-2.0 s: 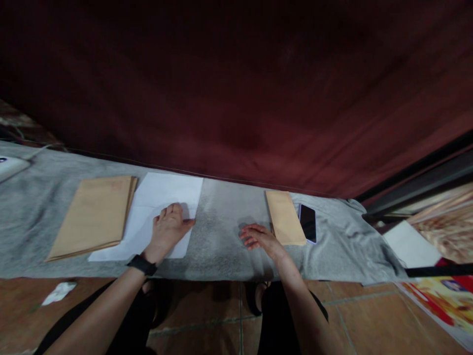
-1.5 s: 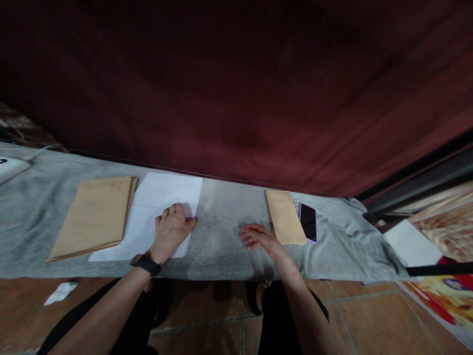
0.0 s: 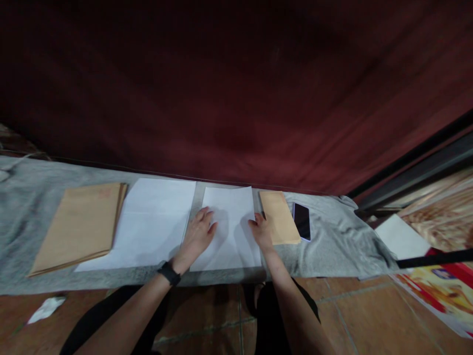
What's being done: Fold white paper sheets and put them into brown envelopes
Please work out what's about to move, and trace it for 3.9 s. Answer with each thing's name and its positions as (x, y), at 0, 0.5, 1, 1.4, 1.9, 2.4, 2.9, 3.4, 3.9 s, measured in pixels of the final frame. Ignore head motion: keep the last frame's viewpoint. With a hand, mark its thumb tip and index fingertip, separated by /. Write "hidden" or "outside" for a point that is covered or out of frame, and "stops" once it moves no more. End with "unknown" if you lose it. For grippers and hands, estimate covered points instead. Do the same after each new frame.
left hand: (214, 224)/(216, 214) (231, 238)/(234, 222) (218, 233)/(216, 217) (211, 235)/(204, 218) (231, 250)/(236, 234) (225, 246)/(222, 226) (225, 252)/(225, 231) (220, 272)/(233, 251) (210, 256)/(218, 252)
right hand: (247, 221)/(246, 215) (233, 224)/(230, 212) (235, 230)/(240, 215) (240, 232)/(247, 217) (231, 243)/(229, 226) (236, 243)/(239, 225) (240, 246)/(245, 227) (242, 245)/(244, 227) (255, 245)/(244, 233)

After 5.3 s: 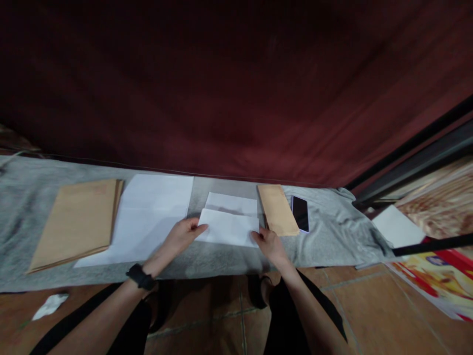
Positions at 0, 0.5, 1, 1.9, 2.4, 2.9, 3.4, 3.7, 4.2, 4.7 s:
left hand: (209, 226)/(202, 233) (206, 227)/(199, 235) (207, 223)/(201, 229) (208, 219)/(202, 227) (207, 219)/(204, 225) (208, 215)/(205, 220) (208, 212)/(205, 215) (207, 211)/(204, 214) stops
right hand: (254, 233)/(255, 241) (254, 233)/(256, 239) (254, 229)/(257, 232) (253, 222)/(257, 225) (254, 221)/(258, 223) (254, 216)/(258, 218) (254, 213)/(257, 215) (254, 212)/(258, 210) (236, 214)/(237, 203) (228, 222)/(230, 208)

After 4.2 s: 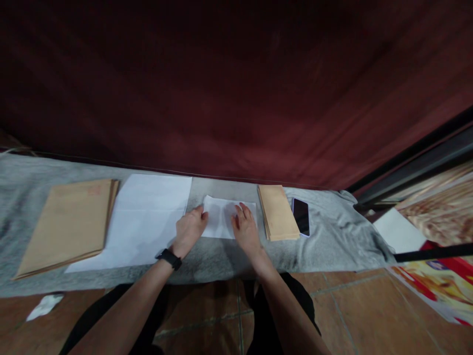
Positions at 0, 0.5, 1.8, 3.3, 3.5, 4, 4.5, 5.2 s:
white paper sheet: (229, 218) (228, 218) (229, 220) (222, 227) stops
left hand: (205, 214)/(202, 215) (205, 214)/(202, 214) (217, 218)/(210, 204) (197, 232)/(202, 220) (219, 228)/(219, 215) (227, 224)/(221, 210) (216, 225)/(206, 210) (215, 225)/(206, 210)
right hand: (234, 218)/(236, 206) (226, 225)/(229, 211) (239, 220)/(247, 207) (224, 227)/(225, 215) (225, 228)/(224, 214) (227, 224)/(228, 210) (239, 224)/(247, 211) (227, 235)/(230, 220)

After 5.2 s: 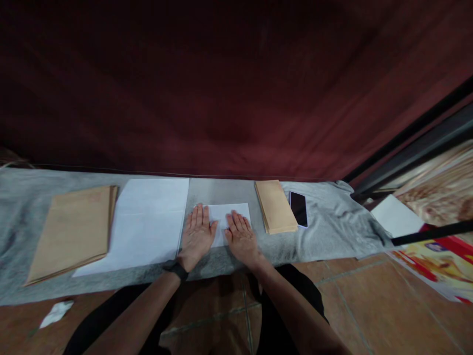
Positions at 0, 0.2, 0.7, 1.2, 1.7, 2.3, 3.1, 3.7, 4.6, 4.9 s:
white paper sheet: (222, 225) (222, 225) (222, 226) (221, 226) (222, 225) (221, 225) (221, 224) (223, 223) (208, 203) (217, 218)
left hand: (214, 223)/(205, 209) (213, 223)/(202, 209) (213, 227)/(207, 210) (229, 247)/(225, 226) (216, 241)/(213, 223) (219, 229)/(218, 212) (214, 220)/(207, 206) (215, 218)/(207, 205) unknown
right hand: (227, 232)/(228, 216) (232, 230)/(238, 214) (238, 230)/(246, 214) (234, 233)/(241, 215) (233, 241)/(239, 222) (233, 224)/(235, 210) (234, 218)/(241, 205) (242, 217)/(242, 217) (242, 209)/(238, 210) (244, 218)/(242, 215)

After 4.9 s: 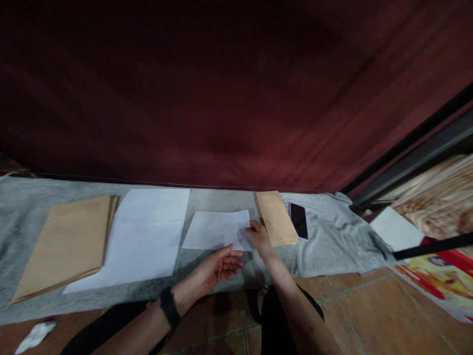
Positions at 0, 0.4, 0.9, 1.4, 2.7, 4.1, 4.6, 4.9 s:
white paper sheet: (218, 230) (223, 236) (223, 238) (223, 237) (222, 240) (224, 239) stops
left hand: (235, 247)/(240, 259) (230, 242)/(234, 240) (228, 238)/(223, 223) (220, 234)/(222, 219) (209, 221)/(208, 220) (230, 237)/(224, 220) (217, 237)/(209, 220) (216, 237)/(208, 220)

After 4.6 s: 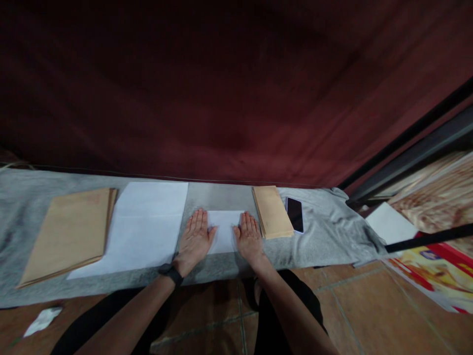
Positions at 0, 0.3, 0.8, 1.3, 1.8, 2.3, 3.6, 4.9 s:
left hand: (214, 229)/(206, 213) (213, 229)/(206, 212) (219, 248)/(216, 228) (207, 244)/(201, 227) (196, 243)/(198, 225) (222, 232)/(224, 217) (212, 227)/(207, 212) (219, 245)/(219, 226)
right hand: (237, 229)/(244, 215) (226, 241)/(228, 224) (231, 242)/(233, 226) (240, 242)/(245, 227) (245, 244)/(247, 228) (225, 230)/(225, 219) (236, 229)/(245, 215) (234, 245)/(241, 226)

